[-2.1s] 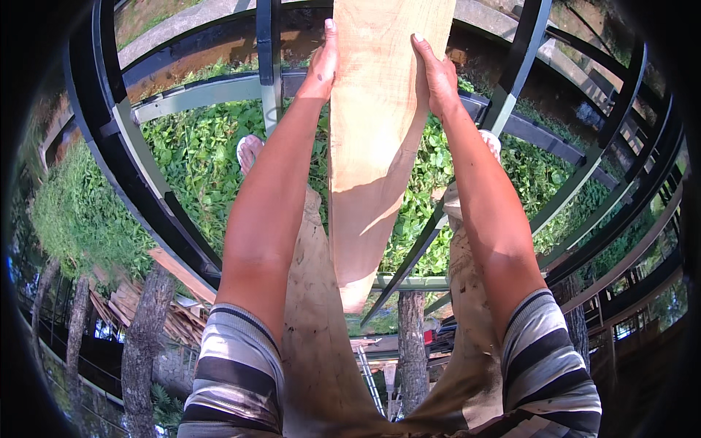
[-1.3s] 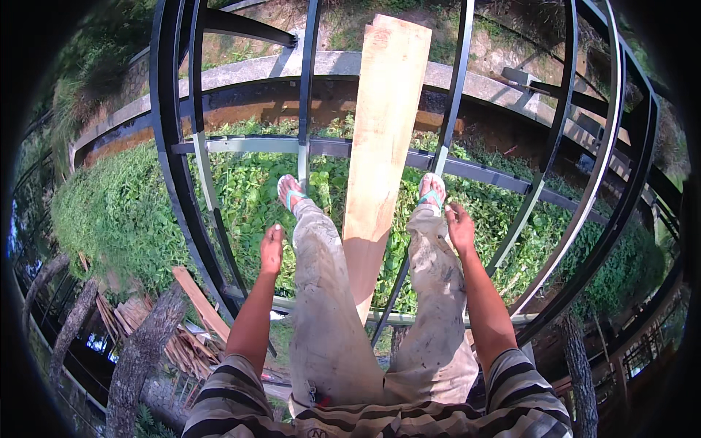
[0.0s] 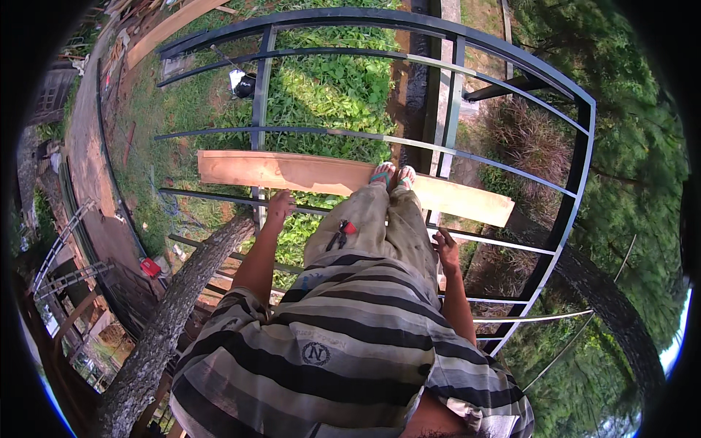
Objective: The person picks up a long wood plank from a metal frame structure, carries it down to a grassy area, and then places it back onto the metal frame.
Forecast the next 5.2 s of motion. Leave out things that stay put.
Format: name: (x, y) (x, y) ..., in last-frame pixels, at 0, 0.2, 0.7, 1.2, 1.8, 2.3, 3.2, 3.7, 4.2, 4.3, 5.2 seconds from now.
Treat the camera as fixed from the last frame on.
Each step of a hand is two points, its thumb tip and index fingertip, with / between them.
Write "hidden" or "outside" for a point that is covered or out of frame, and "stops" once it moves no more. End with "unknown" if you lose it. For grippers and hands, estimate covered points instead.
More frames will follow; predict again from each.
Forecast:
left hand: (284, 190)/(285, 191) (299, 209)/(300, 208) (279, 270)/(278, 269) (162, 357)/(175, 358) (178, 366)/(187, 363) (192, 361)/(201, 352) (170, 189)/(174, 186) (179, 162)/(187, 161) (185, 133)/(191, 132) (188, 126)/(194, 126) (219, 48)/(218, 41)
right hand: (435, 233)/(436, 228) (442, 218)/(443, 213) (455, 183)/(457, 182) (387, 134)/(391, 130) (337, 152)/(344, 148) (281, 135)/(289, 133) (205, 182)/(218, 174) (225, 195)/(231, 190) (241, 178)/(244, 173) (247, 170)/(246, 167) (240, 161)/(258, 160)

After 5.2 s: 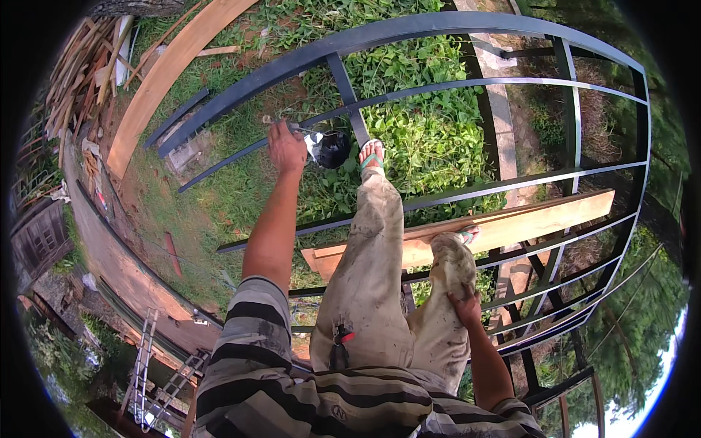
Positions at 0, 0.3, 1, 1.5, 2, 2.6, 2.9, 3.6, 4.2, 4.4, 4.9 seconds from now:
long-handled paint roller: (306, 130) (296, 127) (343, 174) (338, 170) (342, 171) (343, 169) (339, 166) (334, 166) (317, 187) (323, 195) (450, 198)
left hand: (303, 132)/(288, 119) (269, 115)/(263, 122) (342, 198)/(338, 201) (332, 193)/(327, 194) (338, 195)/(335, 200) (337, 192)/(334, 196) (331, 190)/(328, 196) (323, 192)/(319, 193) (299, 220)/(306, 225) (299, 238)/(314, 238) (413, 245)/(422, 257)
right hand: (455, 298)/(468, 284) (453, 296)/(464, 286) (454, 292)/(461, 287) (454, 293)/(461, 287) (450, 293)/(457, 288) (445, 294)/(452, 289) (441, 294)/(447, 289) (434, 294)/(440, 289) (446, 288)/(453, 283) (450, 286)/(456, 278) (431, 246)/(420, 242)

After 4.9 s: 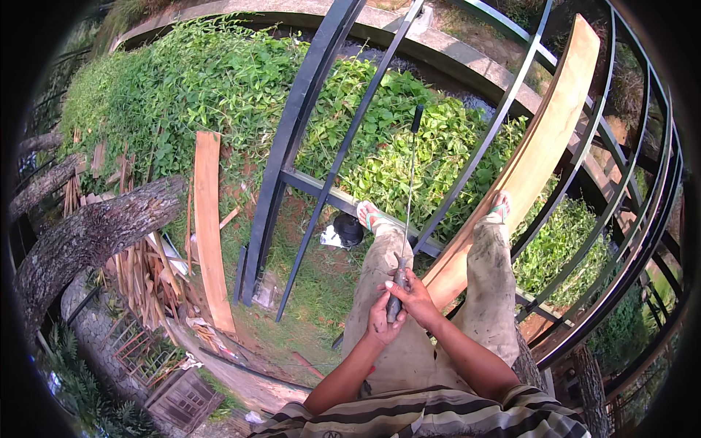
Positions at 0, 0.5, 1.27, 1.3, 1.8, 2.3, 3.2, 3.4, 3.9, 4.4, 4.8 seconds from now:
long-handled paint roller: (407, 219) (508, 181) (541, 185) (542, 186) (579, 154) (610, 106) (584, 58) (577, 49) (544, 19) (525, 5) outside
left hand: (387, 287)/(405, 290) (440, 363)/(433, 362) (529, 327)/(520, 323) (528, 321)/(520, 317) (510, 305)/(507, 296) (557, 227)/(547, 217) (605, 169)/(593, 162) (609, 164)/(597, 161) (613, 161)/(603, 158) (620, 158)/(608, 155) (620, 159)/(609, 156)
right hand: (393, 282)/(393, 280) (516, 253)/(513, 243) (555, 269)/(552, 258) (556, 269)/(553, 258) (593, 234)/(584, 223) (626, 160)/(623, 143) (611, 89)/(603, 80) (606, 79)/(598, 72) (578, 46)/(569, 40) (562, 32)/(554, 29) (552, 27)/(543, 21)

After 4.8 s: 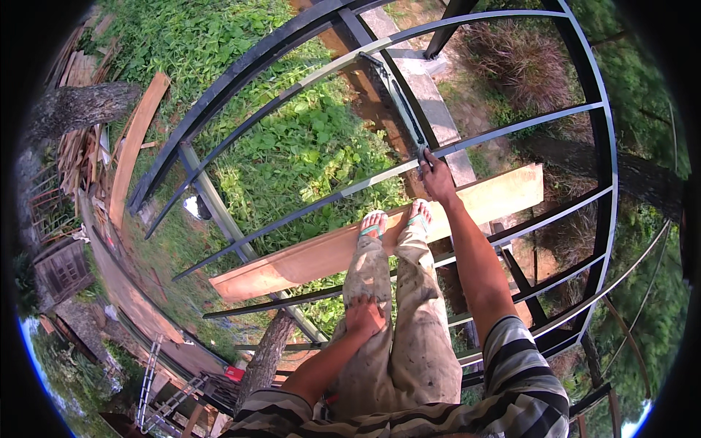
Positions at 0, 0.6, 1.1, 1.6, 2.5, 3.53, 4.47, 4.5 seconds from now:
long-handled paint roller: (406, 112) (401, 106) (409, 139) (441, 189) (413, 114) (450, 195) (455, 207) (455, 207)
right hand: (422, 161)/(425, 149) (415, 158)/(419, 149) (428, 190)/(429, 179) (467, 245)/(467, 224) (444, 159)/(439, 141) (483, 236)/(476, 217) (486, 255)/(483, 233) (485, 259)/(483, 237)

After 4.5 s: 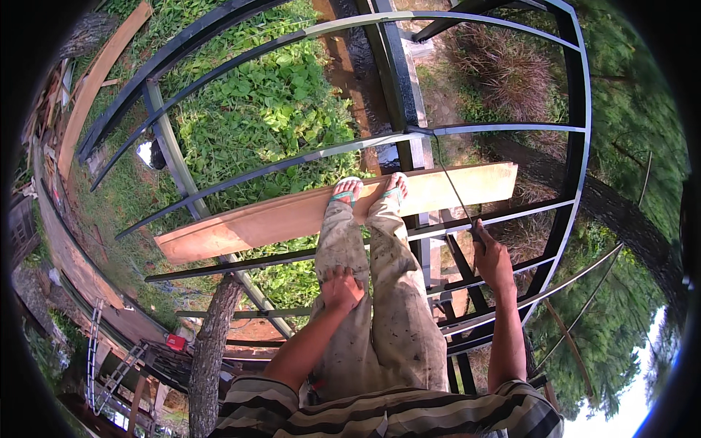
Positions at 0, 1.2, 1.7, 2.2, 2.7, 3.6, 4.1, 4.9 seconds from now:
long-handled paint roller: (456, 188) (370, 151) (468, 148) (361, 155) (469, 142) (400, 147) (290, 167) (196, 209)
left hand: (359, 283)/(348, 273) (362, 283)/(352, 276) (363, 285)/(352, 277) (365, 283)/(354, 276) (368, 277)/(359, 271) (334, 285)/(327, 281) (327, 288)/(322, 282) (322, 287)/(319, 283)
right hand: (478, 243)/(478, 222) (443, 155)/(423, 150) (530, 166)/(516, 155) (433, 159)/(413, 152) (534, 164)/(517, 149) (469, 161)/(452, 151) (345, 164)/(330, 156) (219, 197)/(210, 190)

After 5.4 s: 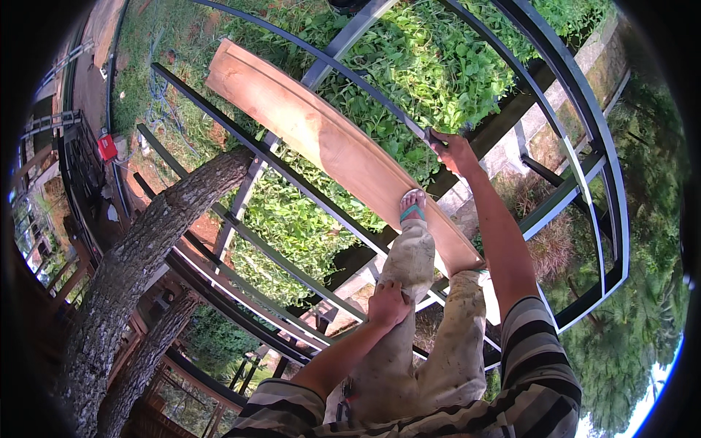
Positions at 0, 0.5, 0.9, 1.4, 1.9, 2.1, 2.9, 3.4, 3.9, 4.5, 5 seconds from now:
long-handled paint roller: (389, 107) (397, 97) (417, 114) (429, 116) (433, 126) (447, 143) (550, 254) (544, 267) (561, 266) (592, 240) (602, 221)
left hand: (406, 297)/(398, 286) (399, 299)/(393, 288) (395, 297)/(389, 286) (395, 298)/(389, 286) (397, 297)/(392, 286) (398, 296)/(392, 285) (521, 329)/(518, 326) (605, 419)/outside (620, 418)/(606, 431) (490, 271)/(493, 251) (434, 251)/(432, 237)
right hand: (433, 145)/(431, 131) (429, 138)/(423, 128) (455, 148)/(446, 139) (465, 151)/(457, 142) (470, 161)/(461, 151) (483, 183)/(476, 172) (530, 313)/(534, 301) (517, 319)/(521, 308) (533, 307)/(534, 298) (571, 251)/(573, 249) (587, 213)/(581, 212)

